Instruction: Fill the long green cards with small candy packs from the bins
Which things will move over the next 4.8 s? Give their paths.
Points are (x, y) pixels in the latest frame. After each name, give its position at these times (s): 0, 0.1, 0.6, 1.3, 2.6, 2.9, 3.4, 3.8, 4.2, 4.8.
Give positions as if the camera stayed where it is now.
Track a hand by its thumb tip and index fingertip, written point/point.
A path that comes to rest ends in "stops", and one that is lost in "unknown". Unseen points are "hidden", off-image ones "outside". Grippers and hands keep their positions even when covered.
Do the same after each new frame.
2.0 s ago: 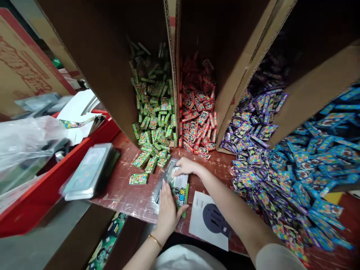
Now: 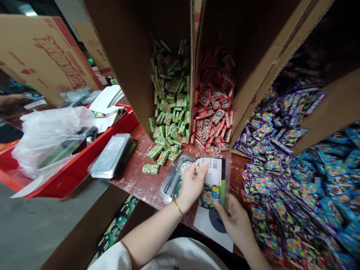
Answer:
long green printed card in clear sleeve: (211, 183) (218, 189) (192, 204) (116, 192) (208, 185) (204, 186) (192, 190) (204, 191) (210, 205) (210, 200)
small green candy pack: (150, 169) (150, 169) (150, 169) (155, 161) (234, 181) hidden hidden hidden hidden hidden
small red candy pack: hidden hidden hidden hidden hidden hidden (214, 142) (224, 165) (222, 179) hidden
left hand: (210, 166)/(211, 171) (216, 175)/(213, 172) (191, 196)/(185, 179) (108, 196)/(108, 195) (199, 185)/(199, 185) (187, 180)/(180, 170) (196, 173)/(196, 180) (210, 176)/(211, 181) (215, 181)/(219, 187) (214, 180)/(218, 184)
right hand: (212, 204)/(212, 195) (221, 197)/(219, 189) (201, 205)/(200, 208) (153, 169)/(158, 161) (235, 186)/(237, 188) (229, 186)/(231, 189) (210, 140)/(214, 134) (231, 170)/(230, 161) (226, 175)/(222, 178) (250, 157)/(247, 148)

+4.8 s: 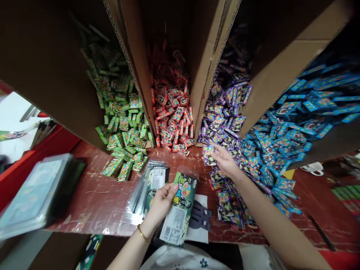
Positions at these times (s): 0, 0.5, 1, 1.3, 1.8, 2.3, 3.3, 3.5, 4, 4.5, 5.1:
long green printed card in clear sleeve: (179, 209) (184, 210) (198, 203) (200, 192) (190, 219) (179, 235) (179, 243) (177, 244) (178, 249) (168, 224) (153, 195)
dark round slotted disc: (199, 216) (199, 216) (199, 216) (199, 216) (199, 216) (199, 216) (199, 216) (199, 216) (199, 216) (199, 216) (199, 184)
white label sheet: (196, 225) (196, 225) (196, 225) (196, 225) (196, 225) (196, 225) (196, 225) (196, 225) (196, 225) (196, 225) (191, 217)
small purple candy pack: (209, 155) (191, 173) hidden hidden hidden hidden hidden hidden hidden hidden hidden
small blue candy pack: hidden hidden hidden (269, 142) (193, 174) (181, 175) hidden hidden hidden hidden hidden
left hand: (180, 186)/(185, 187) (186, 189)/(190, 189) (195, 184)/(197, 184) (194, 181)/(195, 182) (187, 194)/(189, 195) (176, 207)/(179, 207) (179, 207)/(177, 199) (177, 202)/(178, 200) (178, 199)/(177, 201) (166, 190)/(162, 188) (188, 213)/(190, 194)
right hand: (210, 152)/(207, 144) (197, 174)/(195, 170) (221, 159)/(221, 157) (261, 138)/(267, 137) (195, 170)/(192, 164) (187, 172)/(184, 167) (192, 204)/(191, 191) (189, 206)/(187, 201) (189, 204)/(187, 199) (203, 195)/(202, 183) (196, 191)/(197, 177)

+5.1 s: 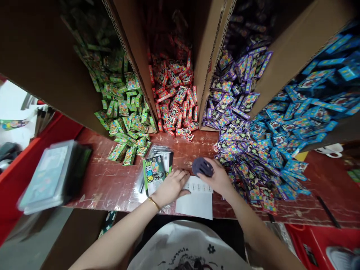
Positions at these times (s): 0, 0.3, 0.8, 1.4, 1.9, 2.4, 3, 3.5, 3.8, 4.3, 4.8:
dark round slotted disc: (202, 167) (195, 159) stops
white label sheet: (195, 197) (195, 201) (206, 222) (195, 205) (199, 207) (197, 196) (195, 207) (194, 193) (194, 195) (196, 191) (197, 201)
left hand: (192, 194)/(193, 176) (188, 185)/(195, 180) (186, 183)/(200, 182) (192, 180)/(190, 184) (188, 172)/(178, 186) (194, 180)/(191, 177) (191, 172)/(184, 182) (186, 171)/(186, 171) (182, 167)/(180, 178) (187, 171)/(186, 167) (180, 168)/(179, 176)
right hand: (199, 174)/(201, 160) (192, 165)/(193, 154) (215, 181)/(210, 180) (215, 180)/(210, 172) (215, 171)/(216, 183) (204, 175)/(205, 176) (211, 170)/(211, 181) (210, 171)/(209, 174) (214, 168)/(211, 176) (212, 168)/(212, 168) (216, 167)/(215, 176)

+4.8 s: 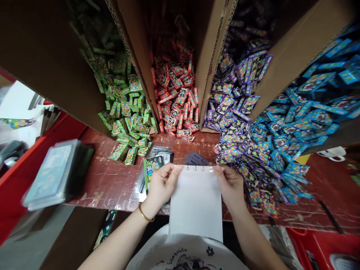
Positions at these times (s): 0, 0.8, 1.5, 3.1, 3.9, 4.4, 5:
long green printed card in clear sleeve: (155, 179) (155, 179) (155, 179) (143, 179) (173, 231) (178, 228) (170, 186)
dark round slotted disc: (196, 160) (193, 159) (198, 186) (195, 192) stops
left hand: (180, 168)/(179, 176) (183, 178)/(182, 178) (186, 176)/(187, 173) (149, 176)/(139, 168) (181, 181)/(183, 183) (194, 192)/(186, 181) (168, 170)/(155, 152)
right hand: (215, 168)/(215, 177) (194, 165)/(194, 155) (199, 190)/(198, 176) unknown

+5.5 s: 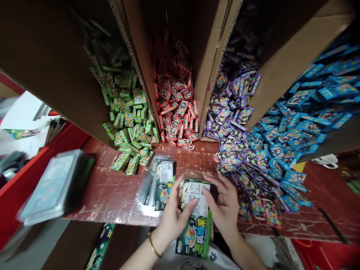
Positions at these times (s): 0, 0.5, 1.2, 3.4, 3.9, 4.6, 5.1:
long green printed card in clear sleeve: (194, 218) (187, 227) (186, 231) (212, 181) outside hidden hidden
left hand: (193, 199)/(183, 177) (184, 191)/(183, 193) (185, 198)/(183, 197) (191, 159)/(177, 142) unknown
right hand: (209, 187)/(221, 173) (197, 194)/(203, 179) (194, 197)/(202, 179) (234, 197)/(206, 188) outside (244, 186)/(242, 186) (160, 171)/(160, 165)

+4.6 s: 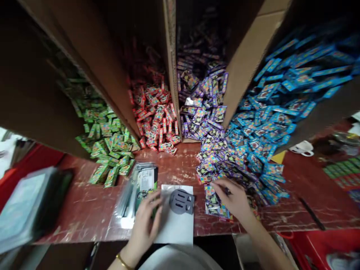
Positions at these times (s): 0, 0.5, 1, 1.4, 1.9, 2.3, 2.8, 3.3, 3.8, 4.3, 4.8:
long green printed card in clear sleeve: (146, 189) (145, 197) (131, 208) (134, 236) (144, 233) (138, 219) (142, 210) (138, 187) (133, 197) (107, 233) (68, 248)
left hand: (160, 209)/(164, 198) (148, 208)/(129, 192) (130, 200)/(130, 188) (143, 207)/(143, 215) (142, 217)/(141, 224) (124, 220)/(125, 209) (133, 184)/(133, 197) (115, 174)/(122, 180) (116, 186)/(118, 182) (91, 237)/(86, 227) (33, 263)/(48, 252)
right hand: (216, 188)/(215, 189) (139, 181)/(139, 174) (126, 192)/(132, 195) (146, 192)/(149, 196) (152, 199)/(156, 209) (146, 192)/(147, 201) (147, 184)/(156, 188) (139, 222)/(147, 197) (138, 199)/(138, 188) (104, 227)/(100, 217) (109, 190)/(105, 172)

